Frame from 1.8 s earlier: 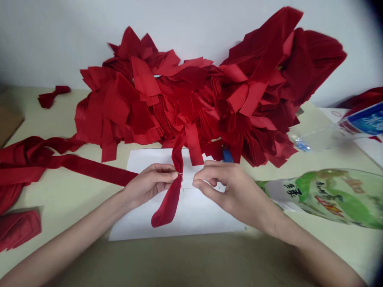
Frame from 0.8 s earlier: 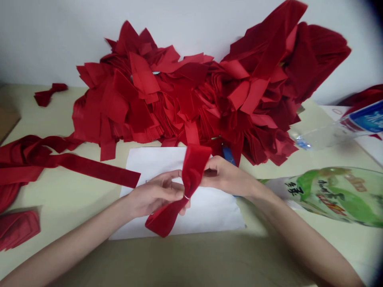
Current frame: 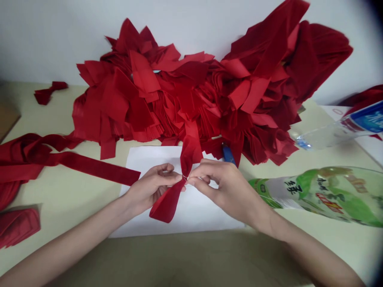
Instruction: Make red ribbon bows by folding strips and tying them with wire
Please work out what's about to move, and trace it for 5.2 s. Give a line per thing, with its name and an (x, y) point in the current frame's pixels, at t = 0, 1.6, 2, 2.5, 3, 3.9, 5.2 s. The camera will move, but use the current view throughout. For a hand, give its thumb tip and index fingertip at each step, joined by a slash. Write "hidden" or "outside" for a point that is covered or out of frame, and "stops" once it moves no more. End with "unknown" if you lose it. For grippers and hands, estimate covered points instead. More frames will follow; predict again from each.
red velvet ribbon bow: (181, 182) (169, 228) (176, 180) (175, 175) (185, 197) (177, 176) (184, 172)
green tea bottle wound with thread: (320, 194) hidden (319, 205) (318, 202) (320, 196) (314, 192) (317, 195)
thin white tying thread: (186, 178) (183, 201) (183, 174) (182, 169) (187, 198) (182, 171) (184, 173)
left hand: (183, 177)/(169, 173) (186, 208)/(181, 198) (181, 172)/(166, 168) (177, 168)/(164, 166) (186, 198)/(178, 186) (180, 169)/(165, 168) (183, 171)/(184, 172)

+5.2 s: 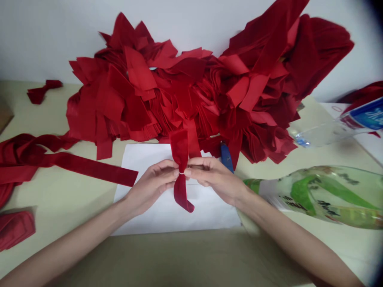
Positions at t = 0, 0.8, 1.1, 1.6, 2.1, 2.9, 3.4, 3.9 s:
red velvet ribbon bow: (181, 172) (181, 173) (179, 177) (177, 178) (176, 177) (173, 177) stops
blue thread snips: (227, 159) (227, 159) (227, 159) (227, 159) (227, 161) (204, 195) (209, 202) (201, 195)
green tea bottle wound with thread: (317, 195) (320, 194) (320, 184) (335, 180) (332, 187) (321, 188) stops
thin white tying thread: (182, 173) (182, 171) (190, 171) (187, 172) (177, 170) stops
right hand: (184, 171)/(181, 175) (182, 171)/(184, 173) (207, 168)/(207, 174) (236, 161)/(237, 163) (225, 166)/(226, 159) (194, 188)/(189, 189) (200, 202)/(187, 178) (196, 192)/(192, 197)

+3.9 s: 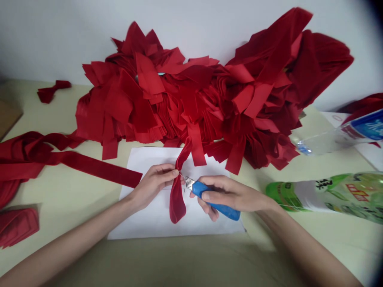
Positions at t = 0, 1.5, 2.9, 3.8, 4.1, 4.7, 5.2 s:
red velvet ribbon bow: (178, 179) (181, 172) (192, 183) (187, 184) stops
blue thread snips: (211, 198) (215, 170) (227, 172) stops
thin white tying thread: (180, 173) hidden (190, 181) (188, 179) (189, 182) stops
left hand: (180, 170)/(181, 177) (182, 164)/(182, 174) (191, 182)/(191, 187) (189, 183)/(185, 182) (190, 185)/(191, 179) (189, 184)/(191, 179) (189, 182)/(193, 175)
right hand: (202, 195)/(197, 200) (209, 173)/(209, 167) (195, 177)/(195, 183) (193, 178)/(192, 182) (193, 181)/(192, 184) (193, 182)/(193, 183) (191, 173)/(191, 182)

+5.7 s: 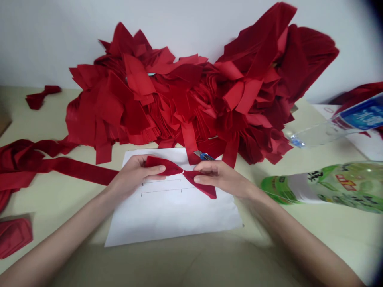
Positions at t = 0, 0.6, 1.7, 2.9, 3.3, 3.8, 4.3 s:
red velvet ribbon bow: (183, 173) (180, 178) (180, 184) (179, 187) (179, 181) (181, 183) (178, 193)
thin white tying thread: (183, 172) (180, 178) (180, 184) (178, 187) (179, 181) (183, 180) (184, 187)
left hand: (168, 166)/(169, 162) (160, 182)/(164, 176) (149, 174)/(153, 181) (145, 186)/(140, 182) (178, 185)/(182, 190) (183, 183)/(187, 192) (187, 190)/(188, 196)
right hand: (194, 178)/(193, 178) (209, 170)/(209, 166) (216, 174)/(217, 179) (213, 176)/(213, 174) (186, 182)/(181, 181) (196, 179)/(192, 176) (192, 186)/(189, 187)

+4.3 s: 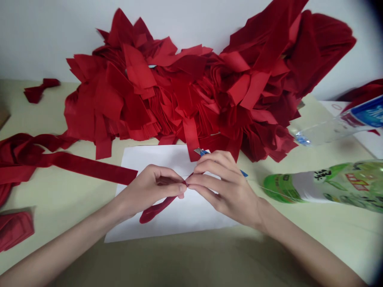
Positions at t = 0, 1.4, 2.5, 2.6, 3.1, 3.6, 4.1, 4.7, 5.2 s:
red velvet ribbon bow: (180, 190) (181, 179) (191, 178) (191, 176) (206, 215) (181, 167) (179, 166) (167, 154) (155, 155)
thin white tying thread: (185, 184) (184, 177) (191, 179) (190, 178) (193, 208) (185, 176) (187, 179) (203, 174) (227, 176)
left hand: (188, 187)/(189, 193) (186, 177)/(186, 185) (190, 180)/(198, 185) (189, 179)/(197, 187) (188, 211)/(193, 214) (177, 176)/(178, 180) (168, 169)/(170, 173) (163, 159)/(165, 162) (158, 150)/(159, 155)
right hand: (194, 183)/(190, 184) (201, 174)/(197, 176) (199, 177)/(197, 185) (200, 175)/(198, 181) (197, 204)/(198, 206) (204, 175)/(198, 181) (202, 180)/(197, 187) (213, 175)/(211, 182) (227, 172)/(229, 179)

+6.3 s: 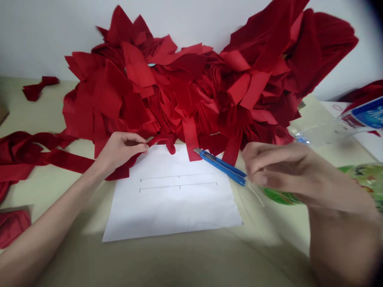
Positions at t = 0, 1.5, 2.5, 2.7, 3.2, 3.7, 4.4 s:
red velvet ribbon bow: (144, 150) (159, 159) (177, 183) (178, 182) (177, 179) (178, 183) (177, 163)
left hand: (148, 146)/(148, 148) (160, 153)/(164, 153) (179, 179)/(183, 186) (178, 179)/(183, 185) (176, 174)/(181, 181) (181, 183)/(181, 192) (175, 170)/(177, 172)
right hand: (252, 178)/(257, 189) (194, 178)/(193, 188) (188, 204)/(184, 197) (180, 198)/(183, 195) (191, 179)/(187, 189) (183, 210)/(179, 196) (185, 186)/(186, 192)

